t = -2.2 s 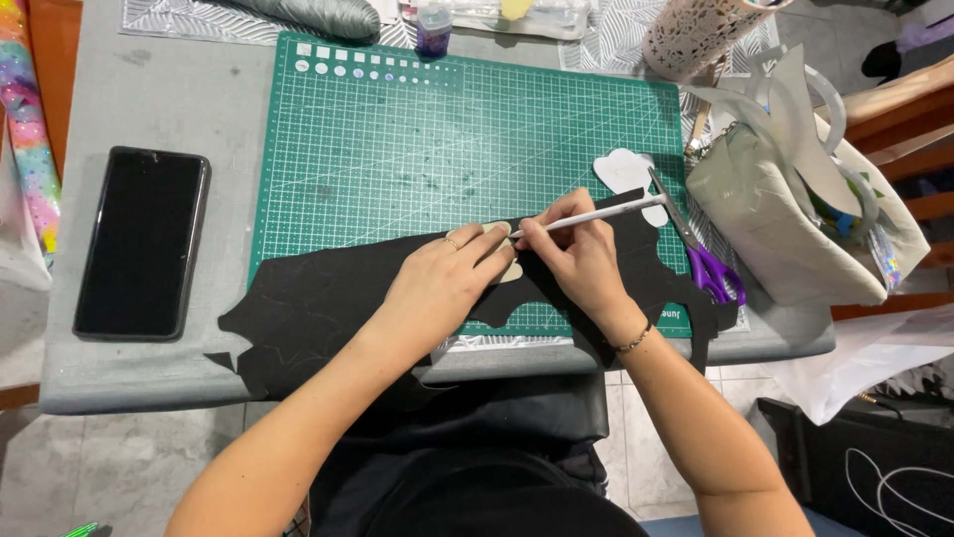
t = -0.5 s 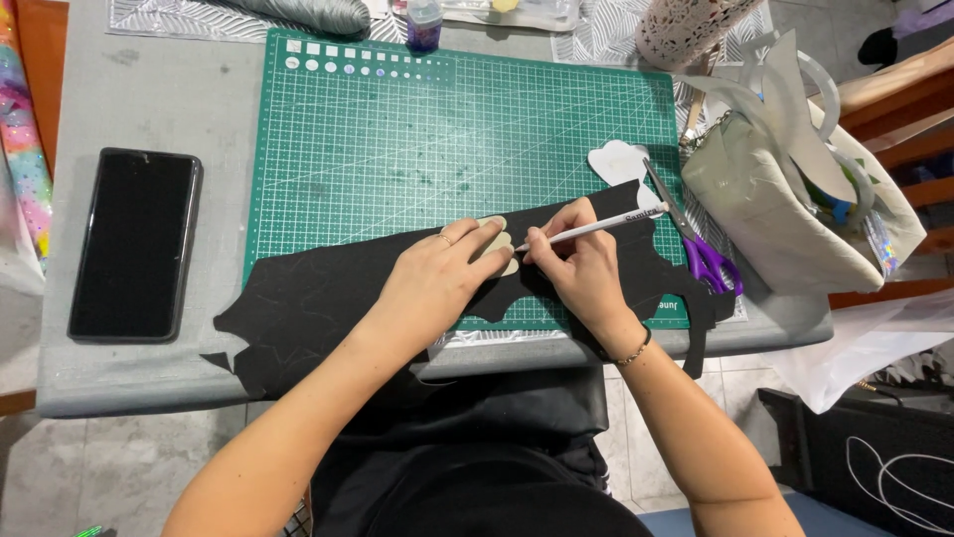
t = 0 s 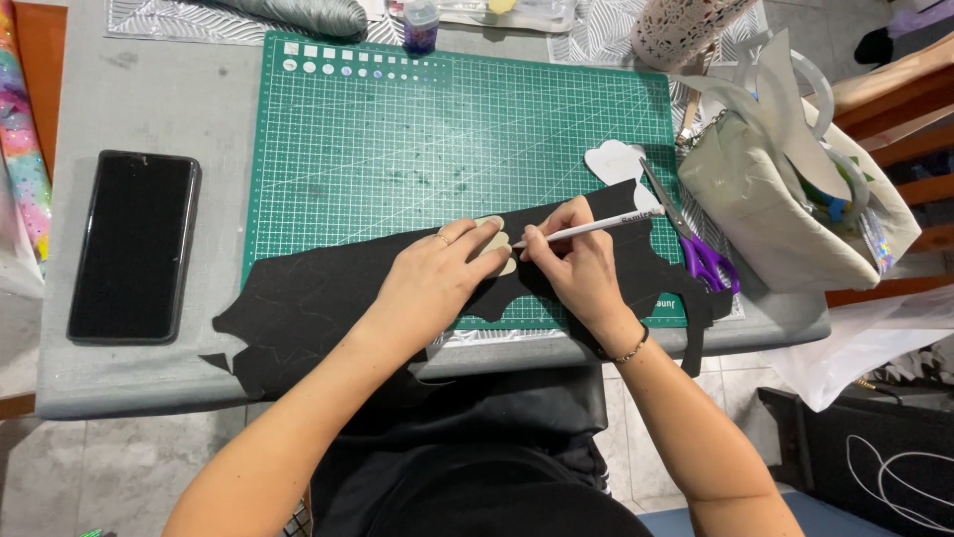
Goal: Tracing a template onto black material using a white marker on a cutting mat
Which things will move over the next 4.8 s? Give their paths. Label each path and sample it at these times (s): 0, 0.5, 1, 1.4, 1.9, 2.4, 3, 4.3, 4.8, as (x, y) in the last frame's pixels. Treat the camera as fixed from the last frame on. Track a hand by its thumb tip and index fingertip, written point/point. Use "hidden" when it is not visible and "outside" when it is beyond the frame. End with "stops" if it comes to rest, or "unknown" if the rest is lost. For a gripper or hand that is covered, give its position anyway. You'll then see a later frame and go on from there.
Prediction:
white marker pen: (587, 228) (586, 228) (620, 219) (598, 235) (593, 239) (592, 242) (595, 242) (560, 238) (540, 254)
left hand: (484, 263)/(504, 251) (485, 263)/(503, 252) (487, 260)/(503, 254) (477, 267)/(506, 262) (474, 265)/(508, 260) (477, 265)/(511, 260) (477, 265)/(511, 260) (466, 277)/(496, 264) (469, 281)/(490, 265)
right hand: (528, 228)/(548, 232) (528, 233)/(547, 236) (554, 212)/(575, 212) (536, 237)/(558, 241) (533, 239)/(554, 245) (534, 250)/(555, 254) (536, 244)/(556, 251) (521, 254)/(539, 241) (494, 263)/(515, 261)

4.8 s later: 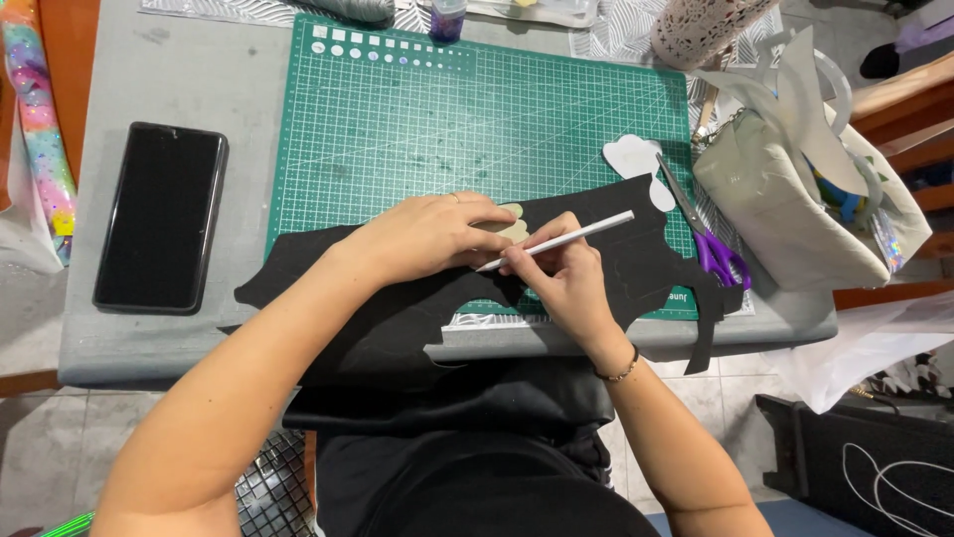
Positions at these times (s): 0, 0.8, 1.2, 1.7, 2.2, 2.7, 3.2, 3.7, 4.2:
white marker pen: (556, 242) (597, 211) (590, 227) (562, 238) (601, 215) (587, 236) (555, 238) (512, 189) (516, 197)
left hand: (485, 266)/(505, 251) (485, 254)/(516, 254) (489, 256)/(511, 255) (492, 261)/(507, 255) (480, 255)/(515, 255) (484, 253)/(513, 251) (567, 308)/(524, 241) (577, 307)/(528, 248) (576, 303)/(528, 249)
right hand: (510, 249)/(531, 247) (552, 224)/(571, 224) (539, 231)/(561, 231) (511, 248)/(535, 247) (558, 223)/(577, 228) (548, 219)/(539, 196) (530, 254)/(519, 213) (481, 229)/(483, 203) (483, 232)/(497, 212)

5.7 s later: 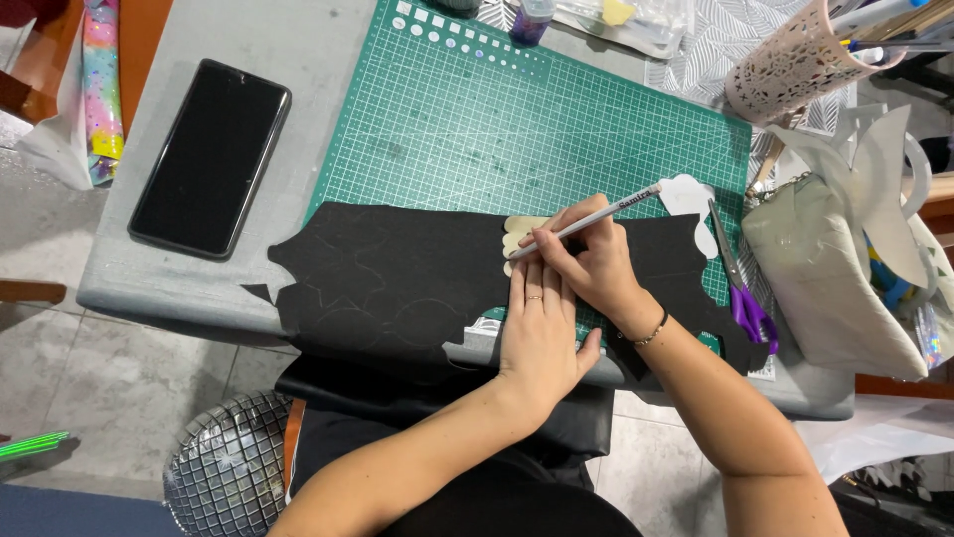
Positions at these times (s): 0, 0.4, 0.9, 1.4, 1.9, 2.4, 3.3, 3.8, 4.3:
right hand: (531, 231)/(556, 225) (531, 240)/(554, 232) (525, 247)/(548, 239) (532, 231)/(557, 227) (529, 231)/(555, 223) (535, 223)/(561, 217) (534, 225)/(560, 220) (538, 221)/(565, 215) (542, 213)/(567, 211)

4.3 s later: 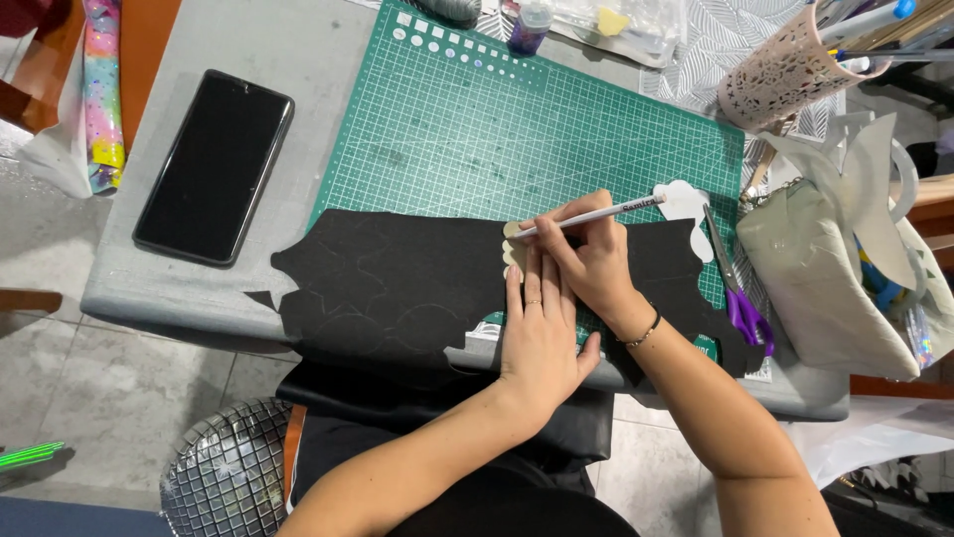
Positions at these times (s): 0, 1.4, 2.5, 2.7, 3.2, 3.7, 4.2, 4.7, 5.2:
white marker pen: (587, 218) (584, 190) (586, 200) (586, 200) (588, 199) (586, 201) (586, 199) (587, 200) (642, 187)
right hand: (537, 219)/(562, 217) (530, 212)/(551, 201) (528, 212)/(552, 206) (529, 210)/(552, 204) (533, 215)/(555, 212) (528, 208)/(551, 205) (530, 206)/(552, 205) (529, 213)/(551, 208) (576, 181)/(599, 181)

